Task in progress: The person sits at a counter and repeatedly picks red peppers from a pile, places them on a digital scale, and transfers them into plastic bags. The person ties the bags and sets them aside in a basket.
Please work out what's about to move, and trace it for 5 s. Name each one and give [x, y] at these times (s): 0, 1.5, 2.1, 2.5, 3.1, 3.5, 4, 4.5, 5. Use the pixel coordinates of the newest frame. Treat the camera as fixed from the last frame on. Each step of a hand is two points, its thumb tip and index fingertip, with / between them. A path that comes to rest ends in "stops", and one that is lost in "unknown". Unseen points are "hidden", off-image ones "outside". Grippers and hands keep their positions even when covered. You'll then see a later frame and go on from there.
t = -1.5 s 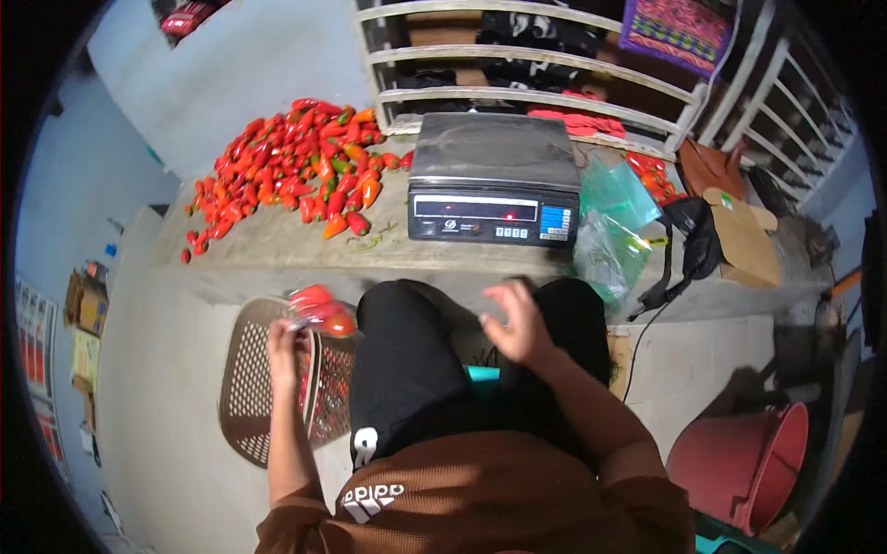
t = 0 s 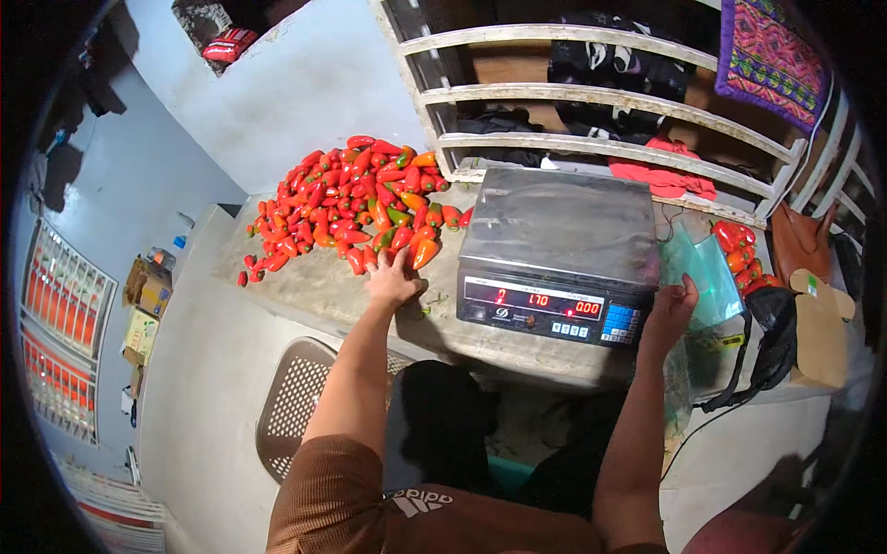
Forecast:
bunch of three red and orange peppers: [412, 248] [541, 189] [560, 215] stops
orange-red pepper: hidden [426, 237] [426, 237] [426, 237] [426, 237] [426, 237] [422, 229] [504, 220] [515, 228]
left hand: [418, 283]/[403, 249] [560, 227]/[552, 194] [508, 259]/[494, 217] [428, 302]/[413, 273] [439, 280]/[438, 257] [422, 264]/[398, 266] [428, 241]/[410, 233] [511, 236]/[486, 219] [492, 351]/[488, 329]
right hand: [665, 283]/[680, 274] [661, 286]/[674, 275] [671, 286]/[680, 278] [663, 287]/[669, 279] [695, 296]/[697, 287] [699, 299]/[700, 290] [686, 295]/[690, 287] [786, 361]/[783, 350] [661, 385]/[668, 377]

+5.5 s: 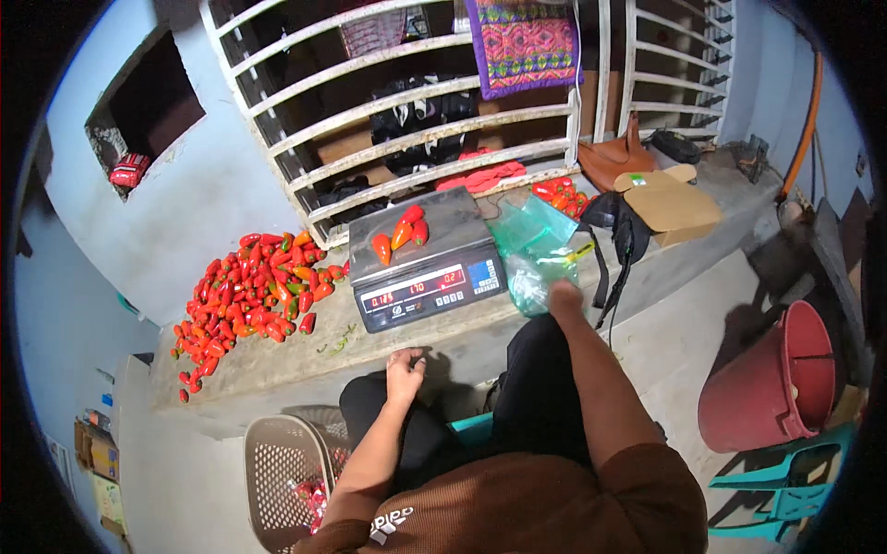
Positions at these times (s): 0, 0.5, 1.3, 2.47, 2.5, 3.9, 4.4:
stack of clear plastic bags: [529, 284] [544, 275] [550, 247] [539, 216] [539, 216] [519, 152] [527, 223]
left hand: [422, 361]/[419, 351] [421, 361]/[420, 357] [422, 364]/[423, 363] [432, 353]/[434, 353] [432, 352]/[434, 352] [443, 356]/[446, 358] [440, 358]/[441, 360]
right hand: [552, 291]/[556, 288] [546, 269]/[554, 264] [598, 259]/[599, 247] [548, 181]/[546, 183] [546, 171]/[545, 171] [560, 146]/[555, 150] [552, 238]/[566, 223]

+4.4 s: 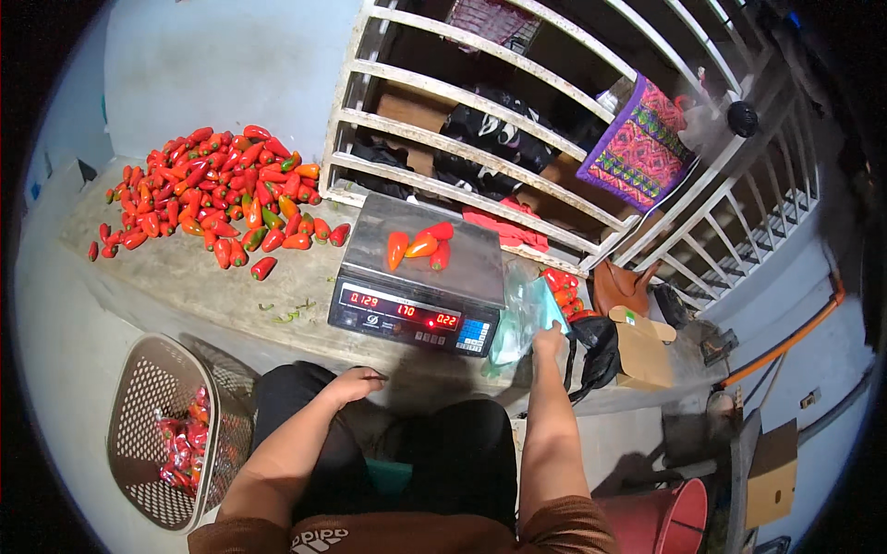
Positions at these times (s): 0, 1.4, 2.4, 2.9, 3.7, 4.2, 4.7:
single clear plastic bag: hidden [536, 308] [564, 271] [556, 267] [420, 402] [438, 406] [416, 396]
left hand: [384, 385]/[381, 385] [387, 389]/[383, 388] [384, 382]/[379, 387] [381, 367]/[392, 371] [330, 345]/[380, 377] [402, 420]/[409, 407] [365, 375]/[374, 372]
right hand: [538, 327]/[556, 321] [542, 316]/[541, 315] [591, 276]/[591, 269] [554, 298]/[551, 290] [486, 361]/[476, 360] [489, 372]/[484, 368] [496, 373]/[493, 373]

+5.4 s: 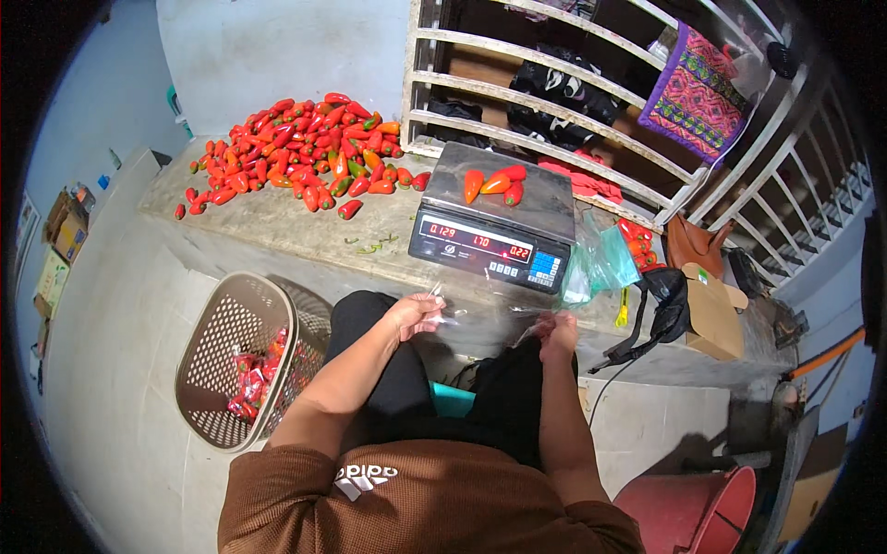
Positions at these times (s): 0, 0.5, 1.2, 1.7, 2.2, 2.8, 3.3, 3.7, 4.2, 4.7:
single clear plastic bag: [485, 319] [459, 336] [453, 351] [453, 354] [454, 355] [451, 358] [453, 358] [449, 363] stops
left hand: [441, 300]/[443, 304] [459, 313]/[464, 318] [467, 325]/[460, 334] [462, 327]/[460, 333] [463, 320]/[457, 334] [463, 334]/[454, 338] [461, 341]/[454, 344] [459, 348]/[451, 345] [453, 354]/[452, 348] [453, 353]/[451, 348]
right hand: [557, 313]/[558, 312] [478, 327]/[485, 311] [468, 333]/[466, 330] [465, 335]/[467, 329] [462, 342]/[465, 328] [461, 352]/[465, 334] [464, 348]/[467, 329] [463, 357]/[466, 348] stops

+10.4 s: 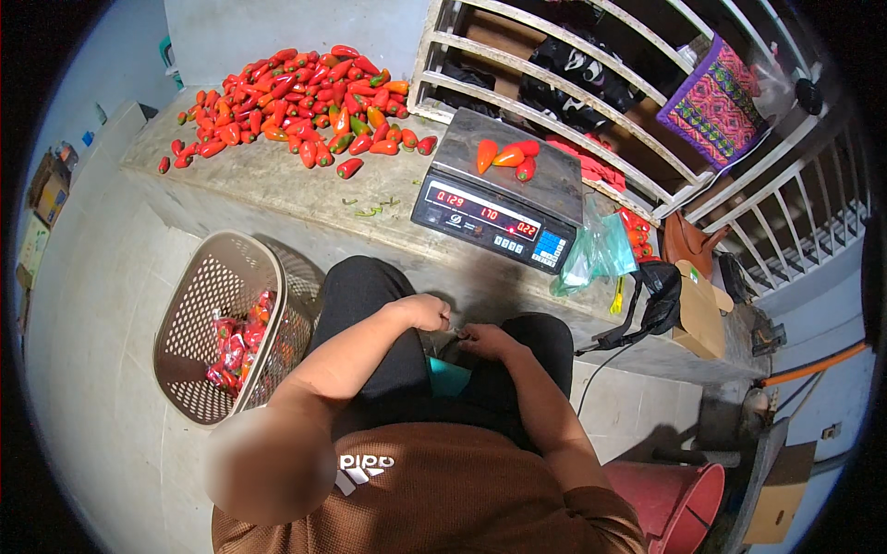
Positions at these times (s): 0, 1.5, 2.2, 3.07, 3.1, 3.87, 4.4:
left hand: [446, 329]/[443, 322] [449, 323]/[443, 318] [443, 325]/[440, 319] [444, 327]/[437, 318] [444, 328]/[437, 318] [478, 188]/[478, 183] [532, 186]/[531, 174]
right hand: [460, 346]/[463, 335] [461, 348]/[465, 339] [504, 298]/[518, 282] [520, 271]/[540, 253] [518, 264]/[537, 245] [477, 231]/[478, 217] [540, 229]/[541, 218]

